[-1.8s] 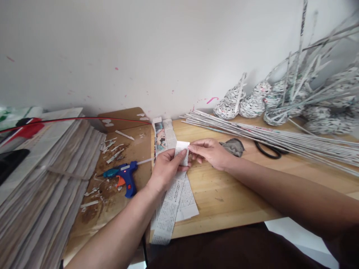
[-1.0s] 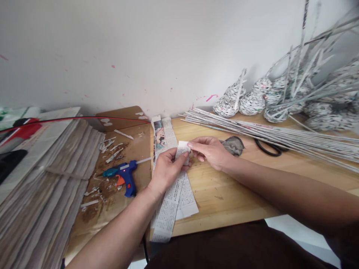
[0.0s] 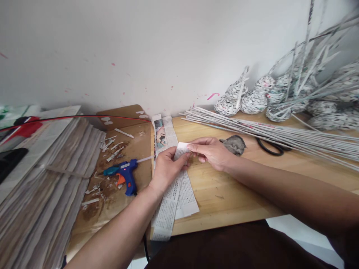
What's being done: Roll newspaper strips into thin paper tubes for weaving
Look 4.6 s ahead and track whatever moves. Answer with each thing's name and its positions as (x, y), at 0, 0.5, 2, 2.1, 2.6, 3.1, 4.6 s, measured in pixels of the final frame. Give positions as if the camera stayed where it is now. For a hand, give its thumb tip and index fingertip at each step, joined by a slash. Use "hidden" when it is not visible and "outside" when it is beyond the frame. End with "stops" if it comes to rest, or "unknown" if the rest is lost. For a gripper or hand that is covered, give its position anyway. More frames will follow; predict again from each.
newspaper strip rolled into a tube: (171, 191) (172, 193) (173, 194) (173, 194) (174, 194) (175, 195) (177, 196)
left hand: (192, 153)/(190, 153) (192, 156)/(191, 156) (194, 157)/(194, 159) (193, 155)/(195, 159) (195, 157)/(196, 160) (196, 156)/(198, 160) (200, 159)/(203, 166)
right hand: (188, 147)/(187, 150) (187, 146)/(193, 150) (186, 148)/(195, 153) (186, 148)/(192, 152) (186, 150)/(192, 154) (186, 152)/(191, 157) (186, 152)/(192, 157)

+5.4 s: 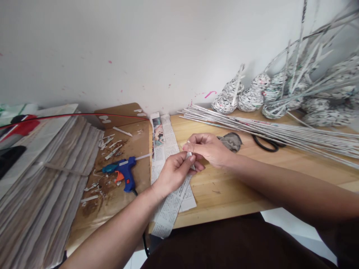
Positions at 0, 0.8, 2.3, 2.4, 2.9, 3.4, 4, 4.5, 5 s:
newspaper strip rolled into a tube: (177, 191) (178, 191) (179, 189) (179, 189) (181, 186) (183, 184) (183, 183) (184, 181) (191, 171)
crumpled gray cloth: (231, 141) (231, 141) (231, 141) (231, 141) (231, 141) (230, 142) (229, 143) (227, 147) (225, 148)
right hand: (183, 147)/(193, 150) (185, 143)/(193, 148) (185, 142)/(189, 146) (186, 140)/(191, 145) (185, 143)/(188, 147) (187, 138)/(192, 143) (188, 139)/(192, 144) (188, 140)/(187, 145) (189, 137)/(192, 142)

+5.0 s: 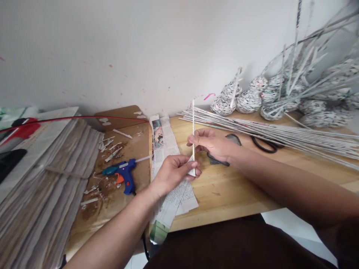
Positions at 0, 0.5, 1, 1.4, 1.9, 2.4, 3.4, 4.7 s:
newspaper strip rolled into a tube: (191, 173) (191, 172) (191, 171) (192, 171) (193, 159) (193, 157) (192, 155) (189, 152)
crumpled gray cloth: (224, 150) (213, 154) stops
right hand: (189, 140)/(192, 144) (188, 143)/(188, 147) (189, 140)/(190, 144) (187, 144)/(187, 148) (188, 144)/(190, 147) (189, 144)/(188, 148) (191, 135)/(193, 145) (179, 142)/(188, 149)

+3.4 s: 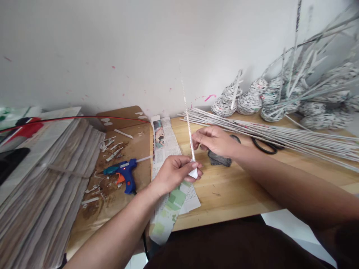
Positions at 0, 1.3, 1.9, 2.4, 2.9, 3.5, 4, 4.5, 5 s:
newspaper strip rolled into a tube: (193, 155) (190, 152) (190, 152) (191, 151) (192, 150) (190, 149) (192, 148) (193, 146) (192, 143)
right hand: (192, 135)/(194, 145) (181, 143)/(189, 149) (185, 136)/(188, 144) (186, 140)/(187, 144) (188, 140)/(192, 143) (187, 141)/(187, 147) (188, 138)/(190, 141) (188, 138)/(186, 141) (190, 135)/(187, 141)

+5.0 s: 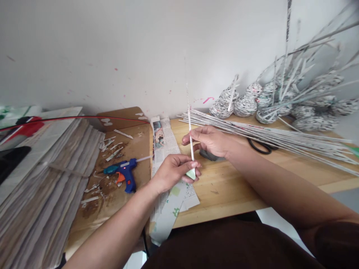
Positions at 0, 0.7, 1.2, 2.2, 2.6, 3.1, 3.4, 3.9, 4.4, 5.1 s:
newspaper strip rolled into a tube: (191, 143) (191, 142) (192, 141) (192, 141) (191, 136) (191, 133) (185, 132) (183, 129) (184, 124) (191, 126)
left hand: (199, 163)/(201, 167) (199, 163)/(200, 167) (201, 171)/(200, 166) (199, 164)/(201, 166) (201, 167)/(202, 168) (200, 168)/(202, 168) (196, 161)/(200, 163) (196, 161)/(200, 161) (196, 162)/(201, 162) (201, 168)/(202, 168)
right hand: (189, 135)/(187, 141) (188, 135)/(185, 142) (191, 134)/(188, 142) (190, 134)/(188, 141) (188, 137)/(190, 141) (188, 139)/(192, 142) (194, 137)/(197, 137) (210, 145)/(216, 153) (196, 129)/(196, 115) (187, 135)/(187, 140)

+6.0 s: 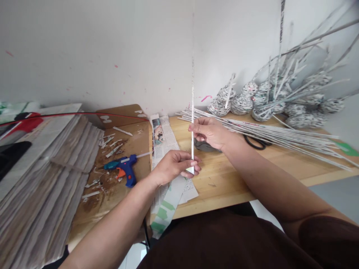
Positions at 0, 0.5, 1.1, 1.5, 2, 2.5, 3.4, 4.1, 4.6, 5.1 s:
newspaper strip rolled into a tube: (193, 112) (192, 110) (192, 105) (194, 100) (200, 89) (261, 56) (204, 63) (92, 65) (178, 72) (249, 66)
left hand: (199, 163)/(200, 162) (199, 163)/(200, 162) (199, 162)/(200, 161) (199, 164)/(201, 163) (200, 166)/(202, 164) (214, 182)/(215, 176) (220, 236)/(206, 210) (208, 211)/(191, 197) (222, 236)/(212, 216) (212, 232)/(209, 218)
right hand: (189, 127)/(192, 132) (190, 127)/(187, 132) (191, 126)/(190, 132) (190, 128)/(190, 133) (193, 128)/(192, 132) (220, 144)/(215, 143) (229, 239)/(217, 201) (202, 216)/(204, 216) (206, 245)/(189, 224) (211, 235)/(212, 210)

